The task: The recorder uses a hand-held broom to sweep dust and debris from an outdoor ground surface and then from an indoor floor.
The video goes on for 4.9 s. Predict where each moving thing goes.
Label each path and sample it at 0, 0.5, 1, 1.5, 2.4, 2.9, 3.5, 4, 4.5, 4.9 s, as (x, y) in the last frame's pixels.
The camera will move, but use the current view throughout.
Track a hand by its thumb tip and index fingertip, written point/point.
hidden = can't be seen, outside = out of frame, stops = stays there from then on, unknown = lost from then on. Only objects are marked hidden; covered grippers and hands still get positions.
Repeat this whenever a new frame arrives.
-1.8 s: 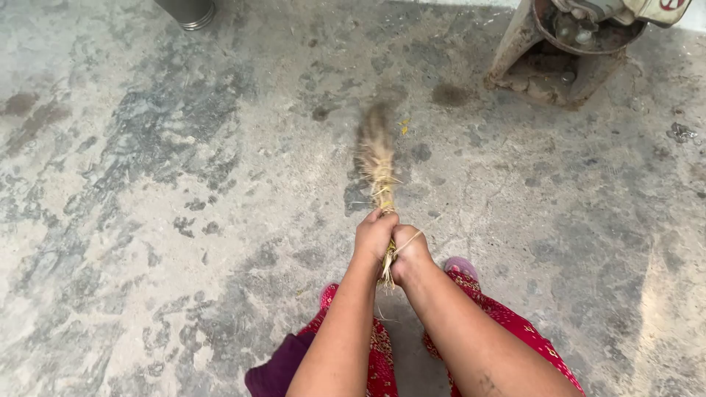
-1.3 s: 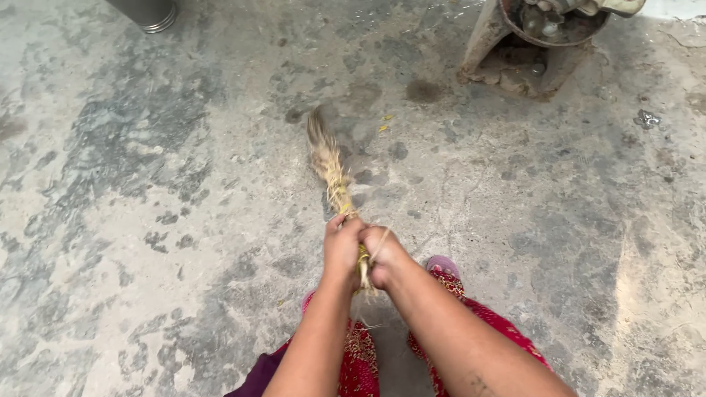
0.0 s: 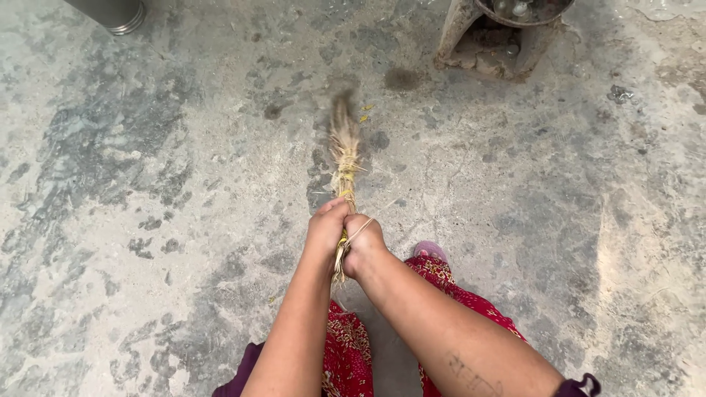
straw hand broom with yellow binding: (346, 176) (319, 181) (368, 175) (311, 183) (278, 210) (332, 170) (317, 173) (390, 182) (361, 206) (371, 193)
left hand: (344, 208)/(346, 199) (330, 207)/(334, 201) (356, 199)/(364, 195) (338, 202)/(340, 199) (311, 207)/(305, 205) (345, 191)/(339, 183) (328, 196)/(321, 179) (398, 202)/(392, 189) (369, 218)/(369, 229) (389, 211)/(382, 203)
right hand: (341, 219)/(334, 214) (327, 221)/(317, 219) (351, 208)/(355, 194) (332, 216)/(325, 215) (312, 215)/(303, 216) (342, 190)/(334, 192) (313, 187)/(303, 187) (393, 198)/(381, 193) (357, 245)/(349, 247) (369, 215)/(359, 214)

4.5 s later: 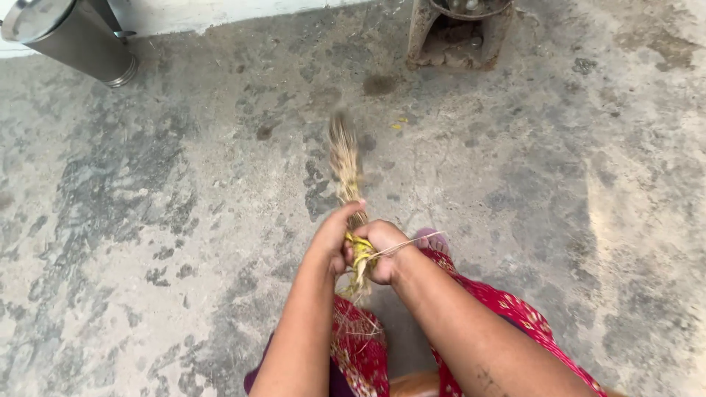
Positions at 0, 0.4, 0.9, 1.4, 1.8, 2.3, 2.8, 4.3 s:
straw hand broom with yellow binding: (351, 194) (358, 182) (359, 171) (358, 178) (368, 171) (385, 169) (362, 176) (361, 165)
left hand: (360, 204)/(362, 215) (376, 193)/(371, 190) (372, 190)/(373, 181) (382, 187)/(382, 192) (381, 187)/(389, 188) (386, 186)/(395, 186) (371, 192)/(370, 183) (384, 182)/(380, 173)
right hand: (352, 230)/(346, 233) (360, 202)/(351, 203) (363, 201)/(352, 203) (372, 199)/(362, 200) (377, 199)/(362, 184) (381, 196)/(367, 182) (360, 190)/(354, 187) (377, 182)/(371, 176)

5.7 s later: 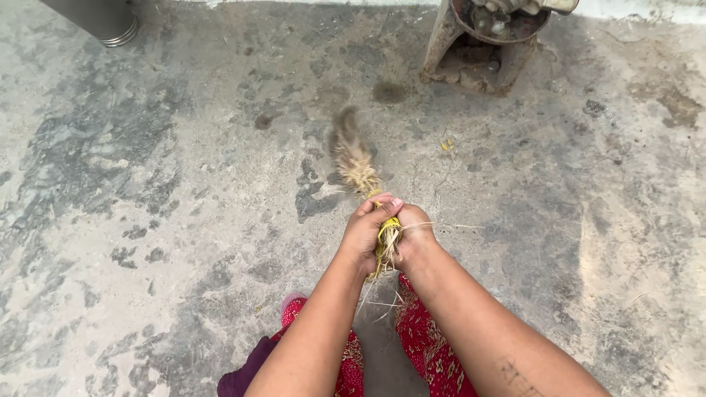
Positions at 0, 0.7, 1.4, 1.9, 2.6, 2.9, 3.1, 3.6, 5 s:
straw hand broom with yellow binding: (367, 187) (355, 188) (412, 188) (391, 187) (374, 185) (402, 177) (413, 174) (374, 184) (416, 174)
left hand: (396, 201)/(391, 196) (386, 200)/(380, 194) (419, 201)/(417, 196) (420, 194)/(413, 195) (398, 185)/(397, 187) (405, 182)/(410, 183) (402, 181)/(409, 180) (404, 179)/(402, 182) (407, 182)/(413, 178)
right hand: (377, 201)/(368, 206) (370, 198)/(362, 203) (412, 194)/(400, 194) (403, 191)/(384, 197) (393, 185)/(380, 187) (400, 182)/(389, 185) (401, 180)/(392, 180) (398, 183)/(379, 189) (405, 179)/(399, 180)

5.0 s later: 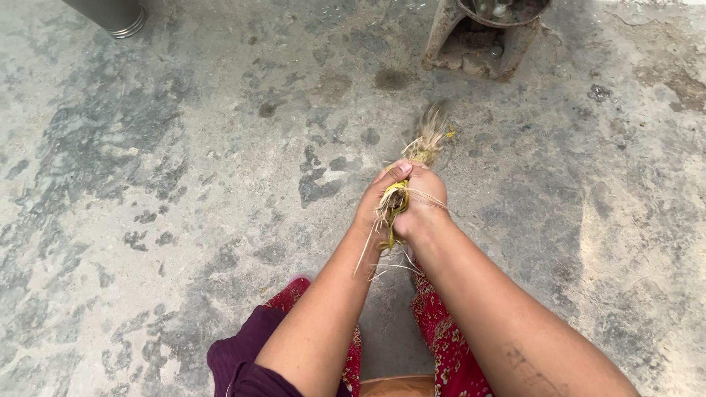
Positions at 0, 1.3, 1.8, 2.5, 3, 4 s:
straw hand broom with yellow binding: (416, 158) (400, 162) (425, 157) (439, 164) (387, 164) (368, 170)
left hand: (406, 165)/(413, 162) (409, 165)/(412, 165) (405, 164)/(413, 166) (407, 165)/(416, 167) (399, 168)/(400, 165) (375, 179)/(386, 178)
right hand: (405, 164)/(399, 164) (407, 160)/(396, 161) (409, 166)/(408, 162) (413, 167)/(413, 165) (395, 167)/(387, 170) (370, 188)/(365, 188)

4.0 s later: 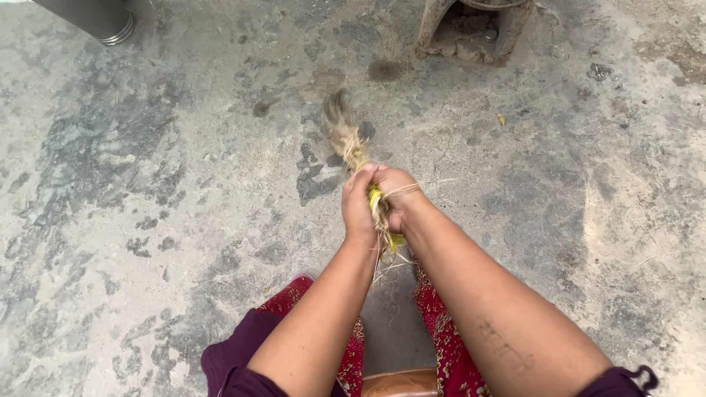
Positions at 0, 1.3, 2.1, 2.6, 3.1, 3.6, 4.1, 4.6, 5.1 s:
straw hand broom with yellow binding: (357, 161) (470, 169) (511, 156) (483, 150) (443, 154) (425, 161) (446, 145) (392, 146) (389, 153)
left hand: (365, 170)/(377, 168) (430, 156)/(438, 166) (464, 159)/(467, 165) (459, 162)/(469, 172) (446, 157)/(458, 171) (424, 172)/(438, 179) (427, 159)/(442, 168) (409, 157)/(414, 159) (390, 167)/(400, 171)
right hand: (361, 179)/(356, 179) (429, 155)/(422, 158) (472, 148)/(471, 143) (449, 155)/(443, 168) (433, 167)/(423, 171) (413, 183)/(405, 182) (426, 162)/(422, 164) (396, 171)/(387, 176) (389, 177)/(381, 173)

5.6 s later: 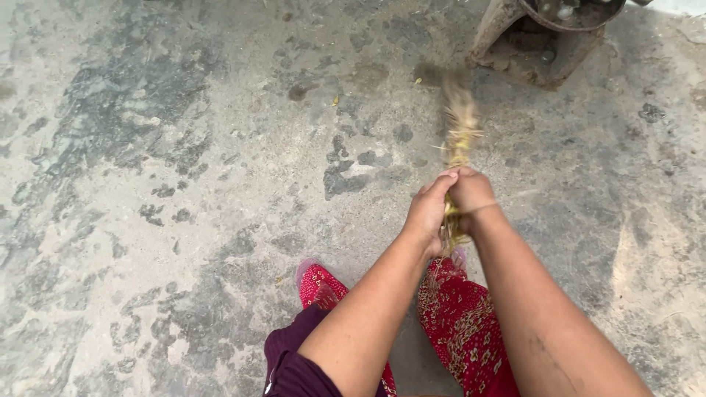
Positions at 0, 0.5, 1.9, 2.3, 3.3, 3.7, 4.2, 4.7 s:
straw hand broom with yellow binding: (458, 154) (409, 157) (423, 184) (390, 168) (367, 163) (384, 162) (360, 165) (336, 178)
left hand: (451, 172)/(456, 175) (427, 165)/(428, 174) (420, 197)/(429, 202) (419, 188)/(401, 181) (396, 165)/(412, 174) (398, 171)/(410, 171) (395, 171)/(402, 172) (374, 180)/(383, 180)
right hand: (443, 176)/(436, 175) (412, 184)/(404, 185) (405, 200)/(399, 197) (405, 201)/(397, 194) (391, 193)/(384, 186) (394, 190)/(382, 188) (387, 196)/(378, 193) (373, 198)/(366, 198)

